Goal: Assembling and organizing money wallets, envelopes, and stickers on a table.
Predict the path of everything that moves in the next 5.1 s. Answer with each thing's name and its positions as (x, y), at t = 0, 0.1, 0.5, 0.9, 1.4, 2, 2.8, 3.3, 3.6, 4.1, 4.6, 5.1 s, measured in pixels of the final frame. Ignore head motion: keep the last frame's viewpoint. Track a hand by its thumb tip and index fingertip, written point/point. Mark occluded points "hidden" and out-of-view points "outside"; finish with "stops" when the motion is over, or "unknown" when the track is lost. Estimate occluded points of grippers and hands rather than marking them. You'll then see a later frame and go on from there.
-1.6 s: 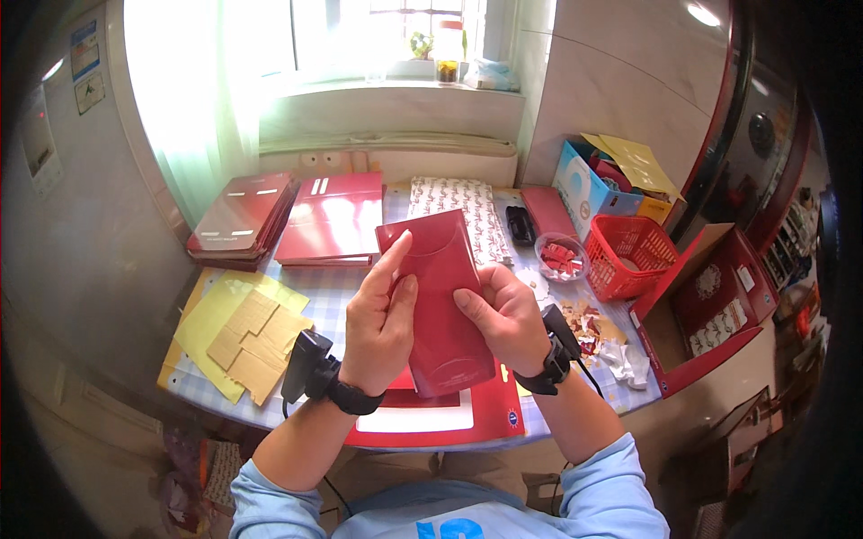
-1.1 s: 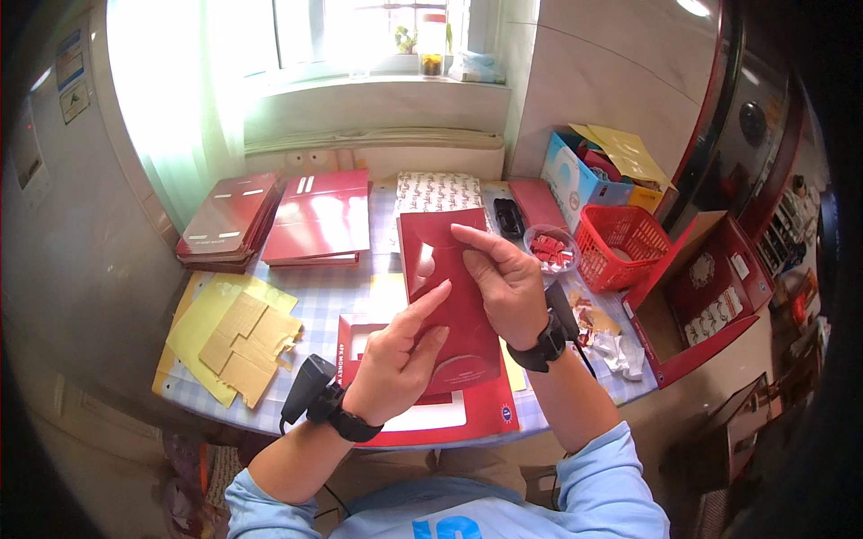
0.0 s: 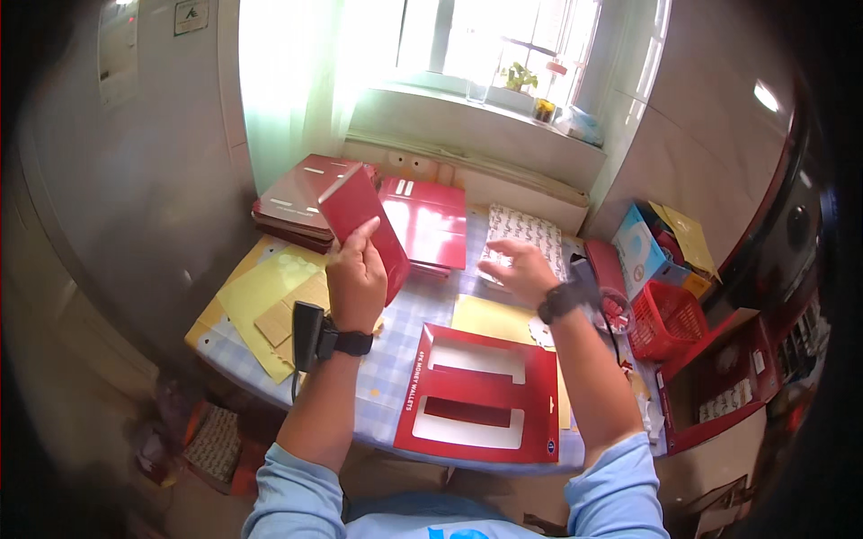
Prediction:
bunch of glossy red money wallets: (364, 232) (367, 242) (370, 244) (362, 239) (413, 258) (468, 378) (470, 397) (435, 430) (502, 362) (492, 315) (505, 368) (519, 372)
red folding card with white inside: (423, 222) (423, 222) (423, 222) (433, 207) (555, 184) (517, 306) (542, 308) (532, 356) (552, 407) (547, 352) (553, 381) (552, 372)
left hand: (366, 239)/(376, 218) (368, 251)/(375, 227) (370, 253)/(379, 231) (360, 248)/(368, 227) (424, 274)/(410, 241) (466, 292)/(474, 272) (428, 298)/(464, 303) (453, 348)/(470, 335) (438, 373)/(484, 380) (499, 365)/(498, 357) (509, 392)/(522, 339) (523, 366)/(499, 301)
right hand: (480, 267)/(489, 247) (467, 270)/(475, 247) (457, 260)/(458, 248) (488, 228)/(481, 224) (655, 187)/(649, 188) (563, 332)/(558, 301) (563, 351)/(554, 322) (562, 370)/(549, 352) (582, 390)/(565, 395) (594, 328)/(561, 314) (551, 359)/(555, 328) (548, 339)/(532, 331)

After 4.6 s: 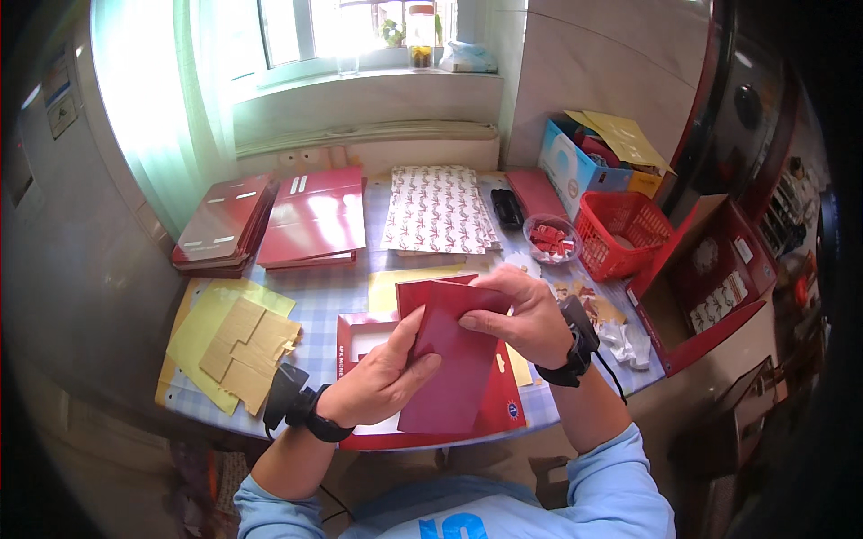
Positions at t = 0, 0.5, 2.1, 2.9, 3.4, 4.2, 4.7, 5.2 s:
bunch of glossy red money wallets: (421, 344) (439, 345) (424, 268) (448, 300) (451, 296) (457, 302) (459, 294) (455, 293)
red folding card with white inside: (452, 356) (448, 345) (432, 263) (436, 300) (415, 297) (415, 293) hidden hidden
left hand: (436, 368)/(433, 306) (436, 338)/(394, 273) (413, 282)/(432, 267) (466, 325)/(434, 271) (438, 316)/(453, 294) (435, 308)/(462, 289) (432, 291)/(444, 268) (442, 327)/(452, 271)
right hand: (469, 321)/(465, 286) (459, 300)/(443, 295) (481, 286)/(453, 297) (473, 298)/(464, 279) (498, 277)/(478, 266) (490, 294)/(465, 265) (484, 295)/(474, 274) (487, 312)/(506, 237)

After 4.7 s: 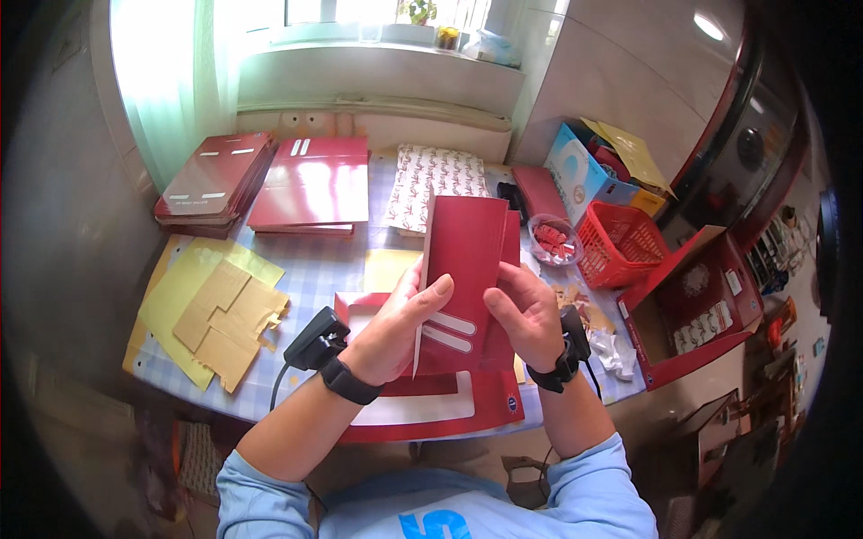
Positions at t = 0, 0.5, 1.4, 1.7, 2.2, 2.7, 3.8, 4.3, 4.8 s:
bunch of glossy red money wallets: (468, 283) (464, 282) (396, 261) (398, 264) (396, 262) (400, 263) (404, 265) stops
left hand: (447, 277)/(452, 255) (455, 316)/(461, 259) (408, 272)/(425, 274) (415, 278)/(426, 265) (415, 275)/(427, 266) (419, 277)/(430, 268) (422, 280)/(429, 269) (426, 289)/(422, 254) (429, 289)/(423, 252)
right hand: (493, 287)/(482, 265) (492, 305)/(522, 231) (539, 185)/(546, 189) (524, 203)/(545, 201) (544, 188)/(548, 184) (535, 202)/(545, 200) (535, 202)/(548, 196) (533, 203)/(542, 194) (545, 193)/(545, 189)

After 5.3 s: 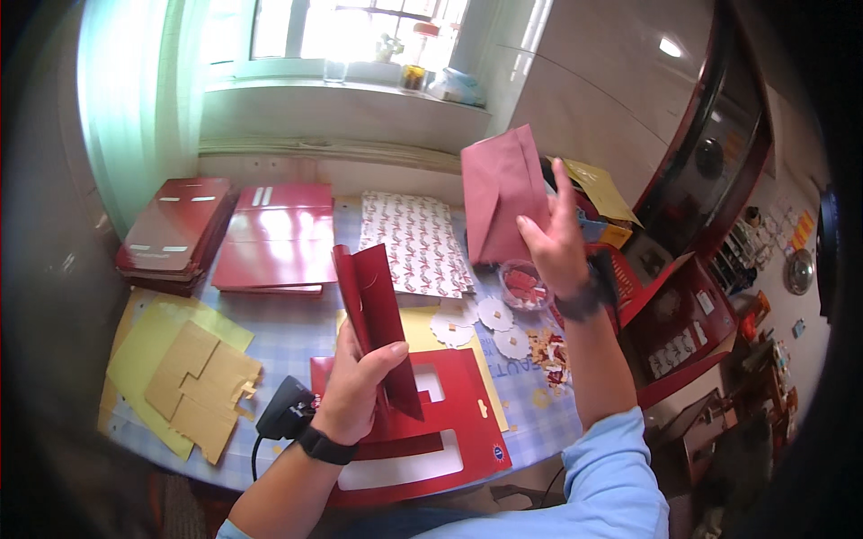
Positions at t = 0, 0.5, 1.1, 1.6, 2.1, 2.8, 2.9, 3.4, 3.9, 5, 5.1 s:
bunch of glossy red money wallets: (379, 326) (361, 306) (352, 307) (382, 317) (421, 304) (400, 305) (399, 298) (401, 296) (421, 350) (405, 364) (406, 364)
matte red envelopes: (506, 197) (429, 303) (432, 296) (419, 311) hidden hidden hidden hidden hidden hidden hidden
left hand: (402, 346)/(385, 304) (393, 343)/(373, 298) (386, 355)/(365, 288) (419, 358)/(335, 293) (415, 346)/(379, 286) (389, 334)/(377, 312) (388, 330)/(376, 307) (386, 329)/(378, 308) (403, 341)/(373, 285) (383, 353)/(402, 340) (382, 354)/(402, 340)
right hand: (527, 220)/(554, 166) (464, 350)/(479, 287) (469, 348)/(490, 289) (437, 373)/(437, 324) (433, 340)/(429, 311) (410, 332)/(398, 307) (414, 325)/(403, 303) (409, 319)/(400, 297) (439, 366)/(416, 339) (496, 358)/(513, 340) (495, 358)/(512, 346)

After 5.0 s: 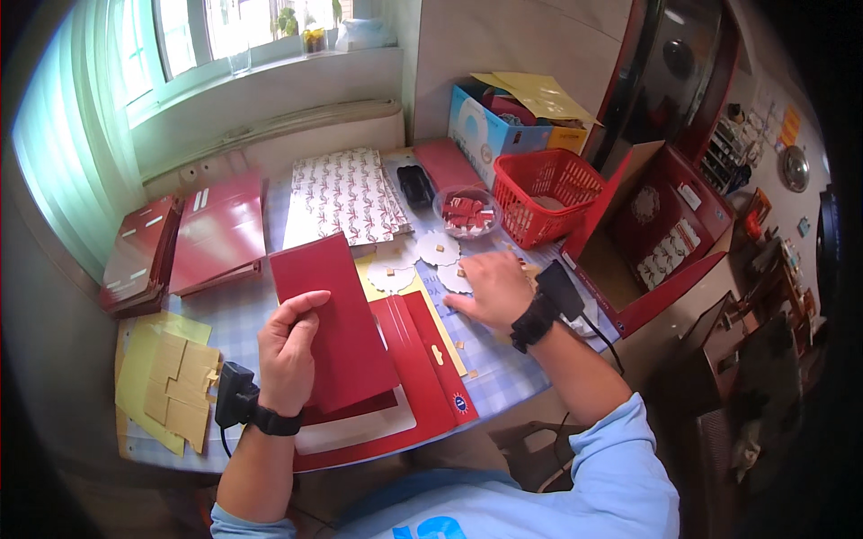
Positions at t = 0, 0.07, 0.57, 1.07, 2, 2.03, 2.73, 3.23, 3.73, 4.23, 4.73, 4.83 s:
bunch of glossy red money wallets: (334, 323) (335, 323) (335, 325) (379, 366) (370, 364) (370, 364) (374, 368) (377, 383) (368, 365) stops
round white wreath sticker: (454, 276) (455, 275) (442, 284) (364, 333) (347, 325) (348, 325) (361, 328) (374, 343) (365, 318) (354, 322) (352, 314) (355, 306)
left hand: (310, 317)/(326, 299) (309, 318)/(325, 300) (318, 320)/(334, 311) (361, 334)/(377, 340) (369, 336)/(366, 350) (368, 336)/(365, 349) (352, 330)/(371, 327) (359, 339)/(380, 339) (342, 330)/(372, 339) (348, 339)/(369, 339) (353, 351)/(368, 351) (358, 361)/(368, 347)
right hand: (449, 297)/(466, 274) (450, 297)/(467, 280) (478, 267)/(470, 266) (418, 349)/(402, 340) (390, 334)/(387, 322) (391, 332)/(388, 321) (531, 255)/(537, 253) (420, 314)/(408, 295) (403, 293)/(392, 282) (391, 313)/(378, 285) (388, 365)/(367, 302) (397, 367)/(380, 305)

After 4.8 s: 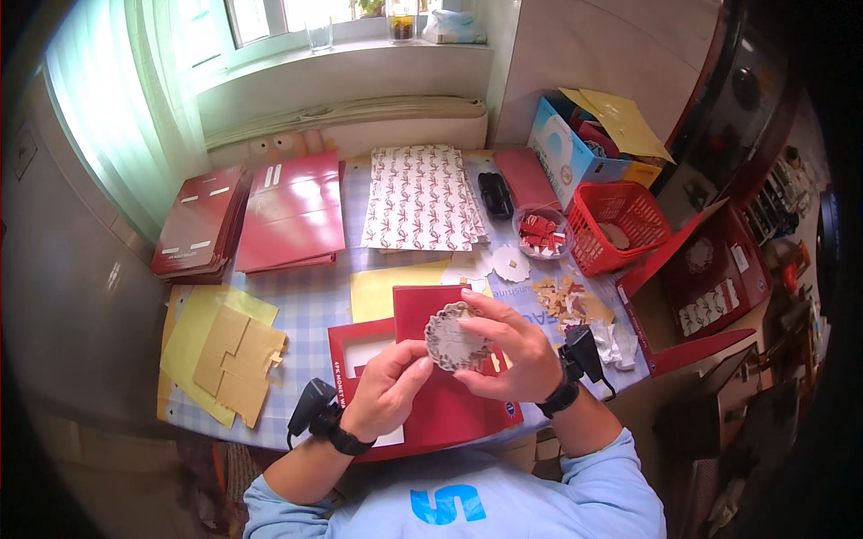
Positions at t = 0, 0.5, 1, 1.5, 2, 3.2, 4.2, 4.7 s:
bunch of glossy red money wallets: (434, 373) (455, 419) (450, 426) (444, 429) (451, 423) (459, 424) (404, 359) (436, 382)
round white wreath sticker: (457, 337) (453, 405) (447, 411) (440, 416) (446, 412) hidden hidden hidden
round white wreath sticker: (511, 263) (511, 263) (511, 263) (511, 263) (511, 263) (511, 263) (510, 257) (441, 359)
left hand: (427, 365)/(437, 352) (439, 438)/(420, 368) (430, 451)/(416, 375) (424, 457)/(407, 380) (425, 453)/(414, 362) (445, 435)/(430, 384) (396, 368)/(407, 359) (430, 374)/(436, 368)
right hand: (462, 375)/(462, 322) (466, 430)/(458, 393) (461, 439)/(447, 400) (452, 450)/(443, 408) (508, 414)/(497, 355) (478, 358)/(464, 351) (530, 284)/(535, 274) (463, 381)/(462, 368)

